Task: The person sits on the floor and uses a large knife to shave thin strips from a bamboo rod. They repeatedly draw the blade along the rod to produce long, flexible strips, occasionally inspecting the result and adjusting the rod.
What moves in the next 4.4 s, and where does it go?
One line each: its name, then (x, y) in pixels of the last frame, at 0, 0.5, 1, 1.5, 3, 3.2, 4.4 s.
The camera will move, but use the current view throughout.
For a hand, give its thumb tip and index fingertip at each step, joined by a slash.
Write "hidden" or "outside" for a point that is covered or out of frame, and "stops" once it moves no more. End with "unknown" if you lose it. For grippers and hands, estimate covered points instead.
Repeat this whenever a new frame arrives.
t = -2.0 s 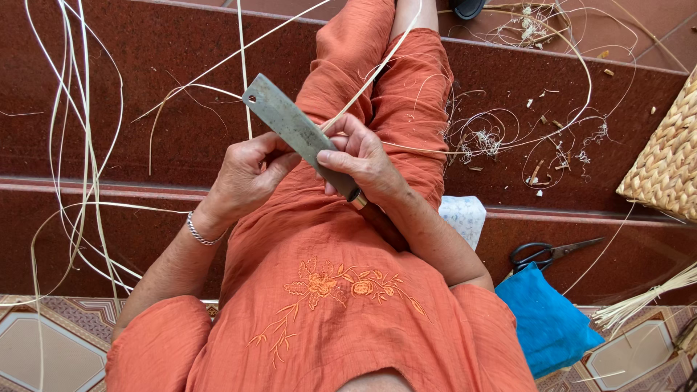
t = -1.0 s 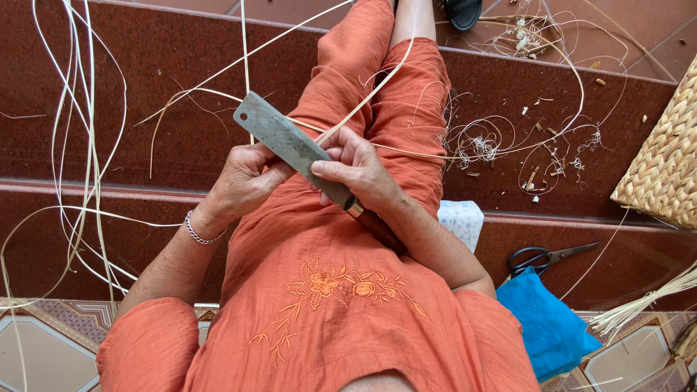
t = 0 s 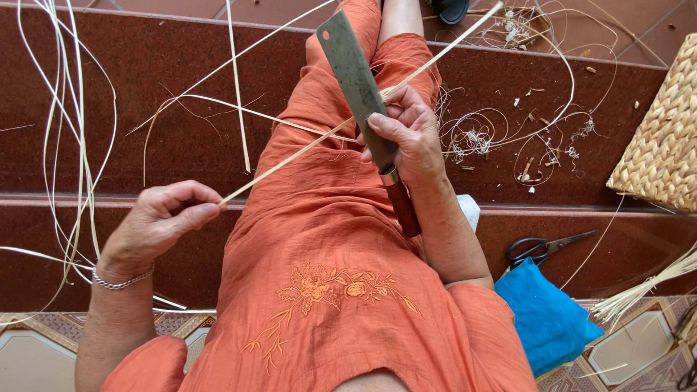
large knife with wooden handle: (372, 126) (390, 122) (353, 141) (393, 132) (369, 145) (471, 128) (393, 156)
long pale bamboo strip: (294, 156) (309, 133) (326, 136) (311, 145) (338, 135) (304, 147) (320, 159)
left hand: (211, 210)/(219, 206) (214, 174)/(223, 150) (316, 147)/(318, 142) (256, 175)/(261, 173) (327, 148)/(335, 144) (274, 164)/(283, 162) (287, 182)/(291, 177)
right hand: (377, 116)/(384, 102) (390, 106)/(403, 98) (354, 131)/(358, 118) (395, 119)/(404, 107) (374, 144)/(368, 122) (475, 100)/(473, 80) (390, 134)/(393, 123)

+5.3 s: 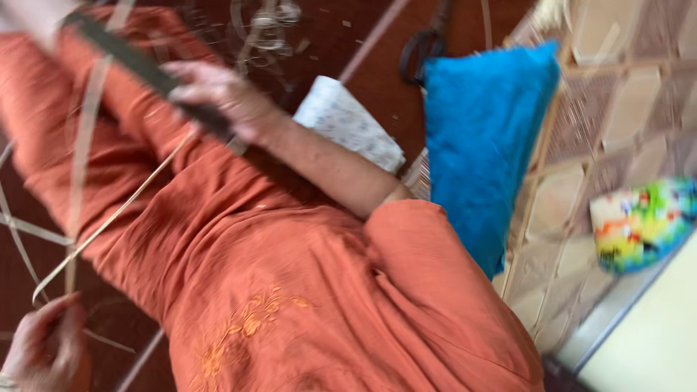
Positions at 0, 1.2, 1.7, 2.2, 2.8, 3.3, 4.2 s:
large knife with wooden handle: (202, 114) (225, 137) (222, 105) (232, 108) (244, 142) (350, 97) (404, 144)
long pale bamboo strip: (93, 237) hidden hidden outside hidden hidden hidden
long curved bamboo strip: (163, 165) (163, 165) (163, 165) (163, 165) outside (46, 118) (139, 10)
right hand: (160, 86)/(136, 62) (187, 104)/(165, 91) (196, 73)/(175, 71) (200, 74)/(182, 70) (234, 119)/(214, 111) (332, 62)/(330, 43) (395, 120)/(412, 103)

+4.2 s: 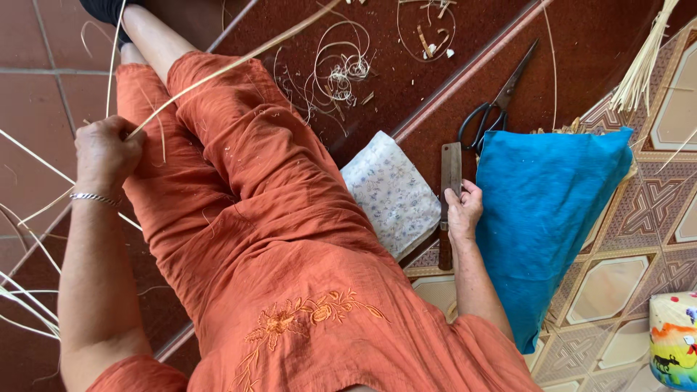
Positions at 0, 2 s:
large knife with wooden handle: (450, 201) (450, 156)
right hand: (444, 176)/(465, 163) (378, 139)/(394, 126)

